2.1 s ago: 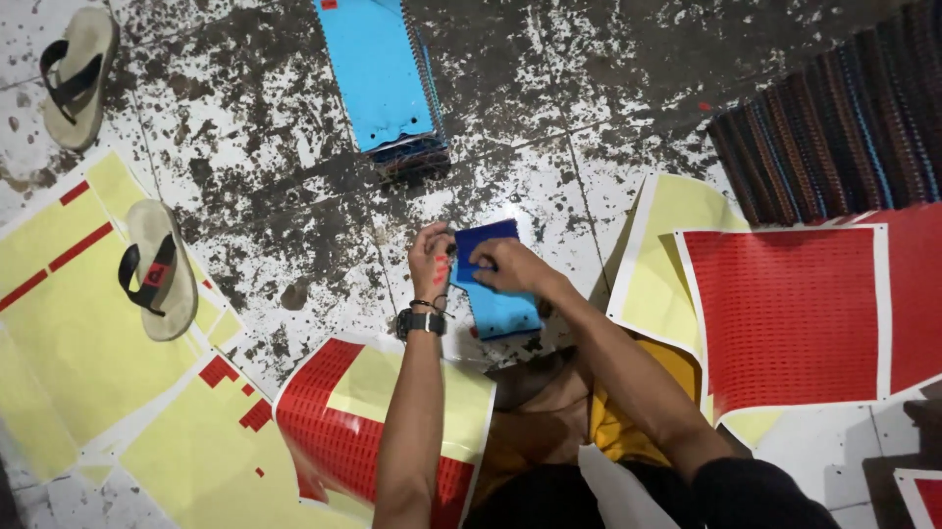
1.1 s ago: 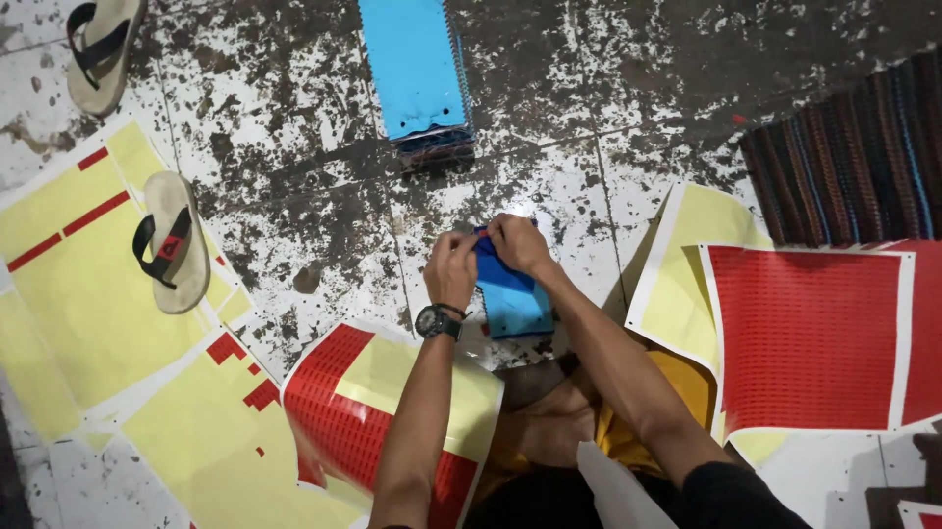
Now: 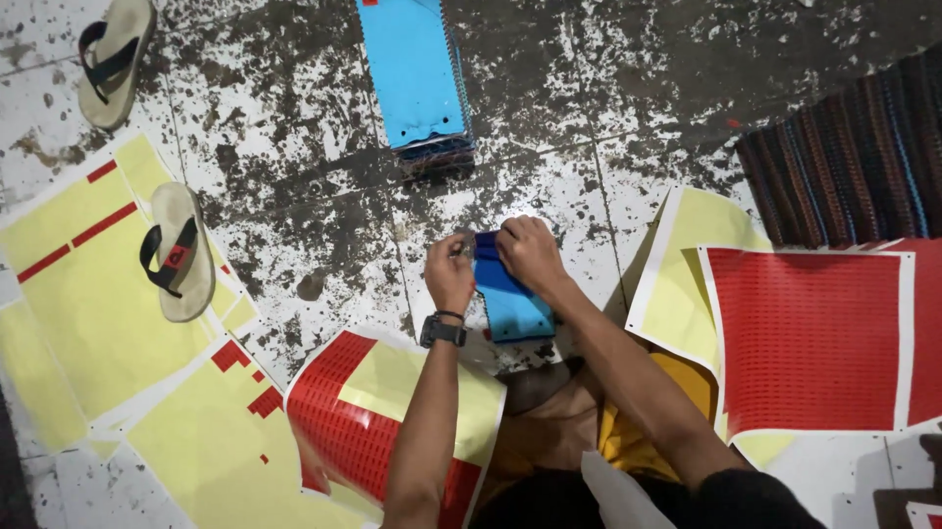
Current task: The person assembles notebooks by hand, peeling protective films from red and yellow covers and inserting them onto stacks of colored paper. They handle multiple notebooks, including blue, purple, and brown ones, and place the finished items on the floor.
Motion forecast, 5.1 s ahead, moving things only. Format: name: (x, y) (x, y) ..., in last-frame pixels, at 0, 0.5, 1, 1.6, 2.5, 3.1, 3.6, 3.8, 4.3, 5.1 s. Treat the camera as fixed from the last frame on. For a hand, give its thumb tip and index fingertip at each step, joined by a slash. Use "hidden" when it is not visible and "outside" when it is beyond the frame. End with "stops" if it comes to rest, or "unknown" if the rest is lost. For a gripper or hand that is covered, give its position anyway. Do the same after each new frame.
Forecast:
left hand: (460, 260)/(464, 238) (474, 238)/(477, 232) (455, 249)/(455, 240) (475, 253)/(485, 240) (463, 236)/(467, 231) (464, 256)/(473, 252) (471, 256)/(483, 240) (461, 263)/(464, 245) (464, 249)/(477, 245) (477, 243)/(487, 254)
right hand: (496, 242)/(503, 244) (490, 276)/(488, 274) (493, 252)/(485, 253) (500, 244)/(498, 224) (481, 284)/(480, 280) (493, 241)/(490, 242) (503, 238)/(498, 229) (495, 235)/(501, 241) (502, 253)/(497, 252) (495, 297)/(494, 288)

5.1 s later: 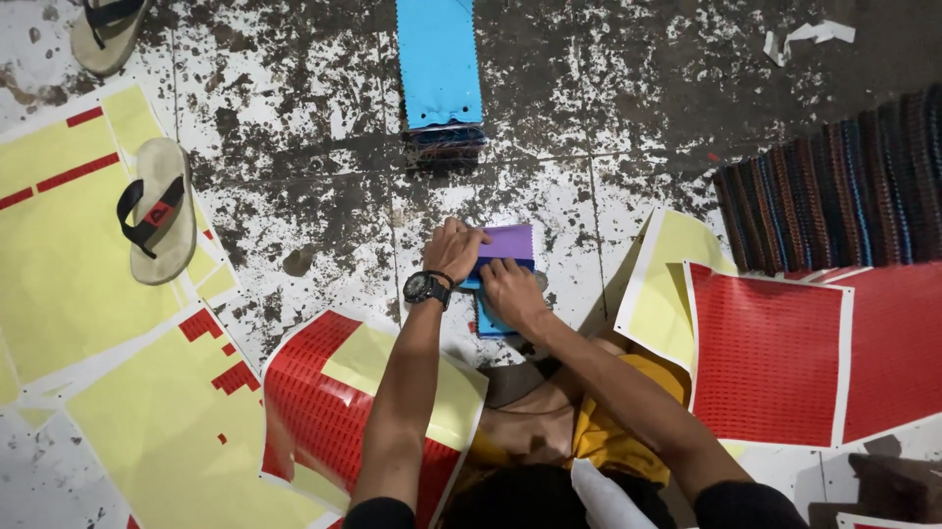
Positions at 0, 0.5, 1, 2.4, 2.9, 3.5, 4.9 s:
red sticker sheet with white border: (765, 359) (765, 359) (765, 359) (788, 357) (798, 357) (812, 358) (798, 358)
left hand: (478, 233)/(485, 246) (483, 242)/(483, 252) (571, 287)/(581, 279) (690, 403)/(707, 392) (709, 403)/(705, 401) (701, 405)/(705, 371) (699, 392)/(718, 354)
right hand: (489, 288)/(489, 279) (505, 359)/(500, 331) (580, 357)/(587, 352) (682, 419)/(687, 417) (684, 412)/(697, 414) (695, 407)/(706, 397) (672, 397)/(687, 396)

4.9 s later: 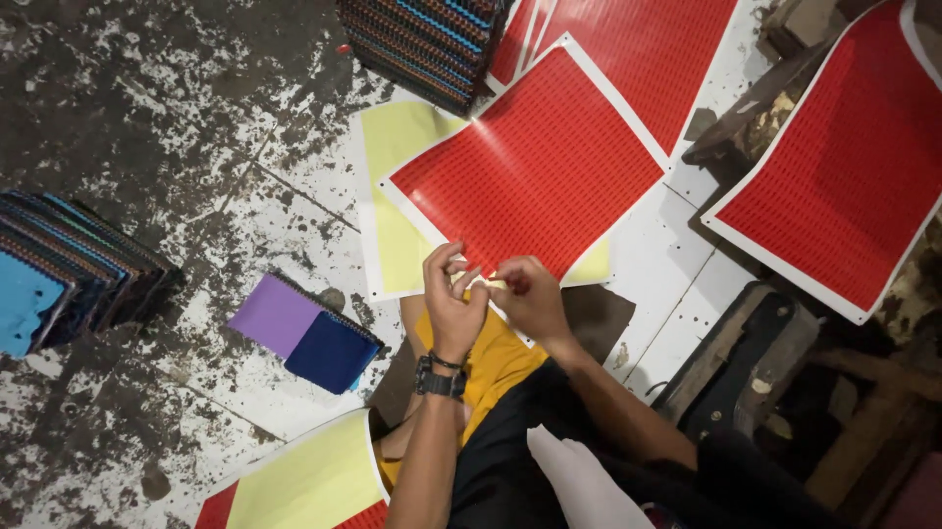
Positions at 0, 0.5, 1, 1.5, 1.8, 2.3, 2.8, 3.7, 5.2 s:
left hand: (479, 286)/(459, 245) (482, 270)/(453, 243) (465, 249)/(441, 223) (458, 248)/(436, 223) (459, 251)/(437, 223) (449, 249)/(434, 222) (441, 250)/(432, 223) (431, 255)/(427, 227) (261, 383)/(303, 369)
right hand: (488, 291)/(498, 278) (483, 281)/(496, 269) (479, 292)/(486, 282) (481, 285)/(489, 279) (477, 275)/(496, 255) (481, 278)/(483, 275) (470, 297)/(487, 270) (475, 267)/(486, 257) (323, 364)/(317, 362)

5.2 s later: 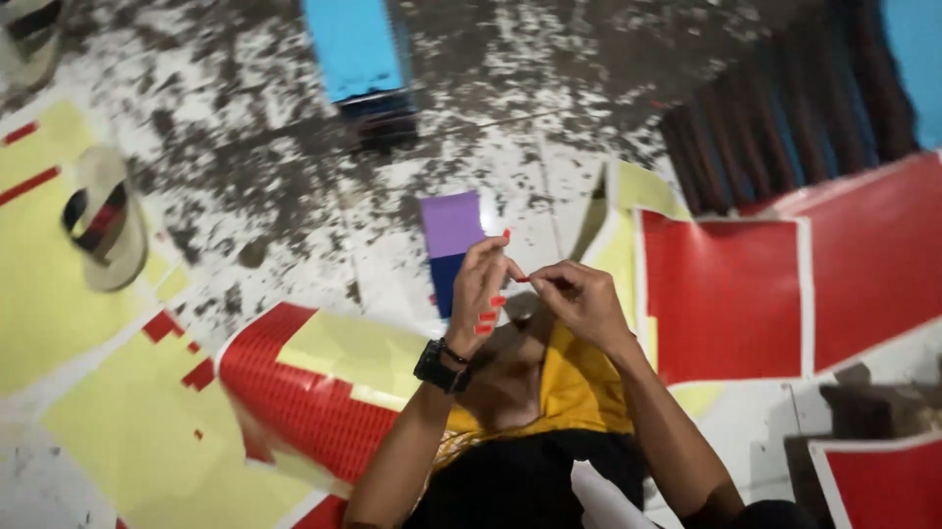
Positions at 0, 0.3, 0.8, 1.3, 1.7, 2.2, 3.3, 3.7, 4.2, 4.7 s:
left hand: (505, 257)/(527, 274) (433, 249)/(429, 232) (417, 222)/(419, 218) (417, 220)/(419, 209) (409, 228)/(407, 200) (406, 226)/(415, 194) (413, 220)/(421, 208) (401, 221)/(400, 188) (404, 214)/(410, 184) (412, 216)/(415, 194)
right hand: (535, 283)/(532, 278) (485, 242)/(486, 243) (437, 210)/(430, 210) (435, 213)/(439, 206) (431, 206)/(434, 208) (436, 213)/(432, 210) (434, 206)/(435, 210) (436, 205)/(441, 208) (440, 213)/(434, 208) (435, 213)/(433, 214)

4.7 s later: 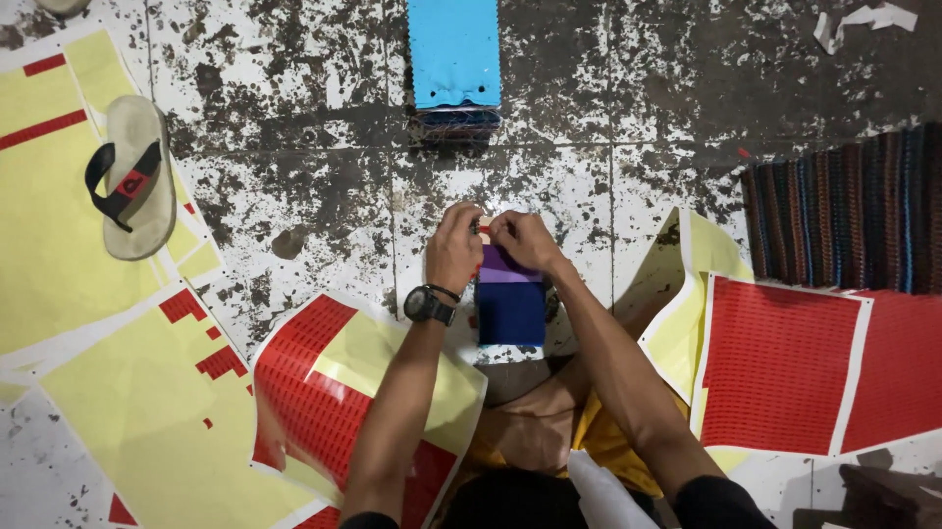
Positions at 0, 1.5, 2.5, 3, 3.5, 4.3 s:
left hand: (474, 237)/(482, 214) (479, 236)/(485, 202) (468, 231)/(474, 216) (491, 221)/(487, 225) (466, 235)/(473, 229) (464, 224)/(474, 216)
right hand: (493, 233)/(490, 233) (496, 240)/(493, 240) (511, 228)/(511, 231) (501, 254)/(496, 254) (499, 229)/(493, 233) (506, 248)/(508, 245)

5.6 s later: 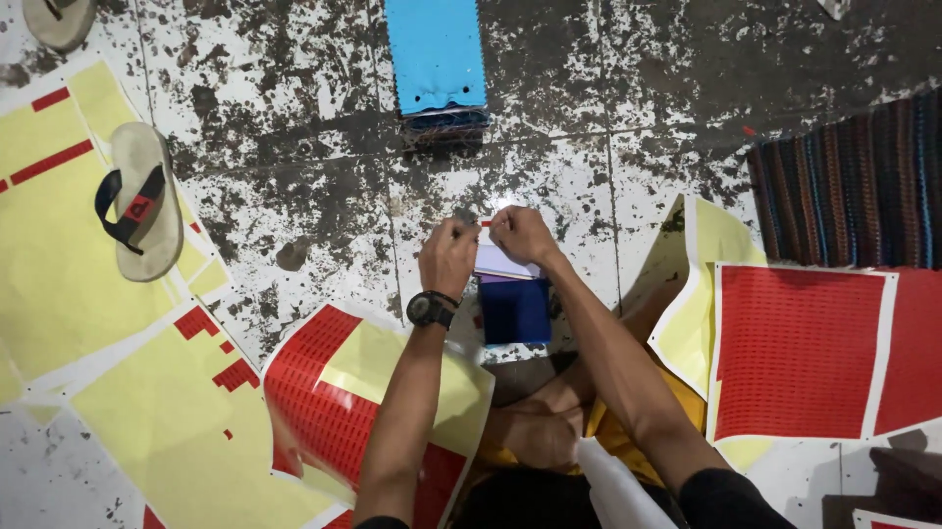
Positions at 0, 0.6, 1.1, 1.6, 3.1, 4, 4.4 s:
left hand: (467, 236)/(476, 232) (463, 239)/(474, 227) (458, 232)/(468, 223) (466, 221)/(476, 213) (475, 235)/(481, 237) (480, 224)/(493, 223) (475, 220)/(488, 218)
right hand: (496, 230)/(490, 231) (505, 219)/(504, 222) (502, 223)/(503, 225) (497, 264)/(491, 255) (495, 232)/(496, 235) (507, 272)/(502, 256) (509, 261)/(500, 225)

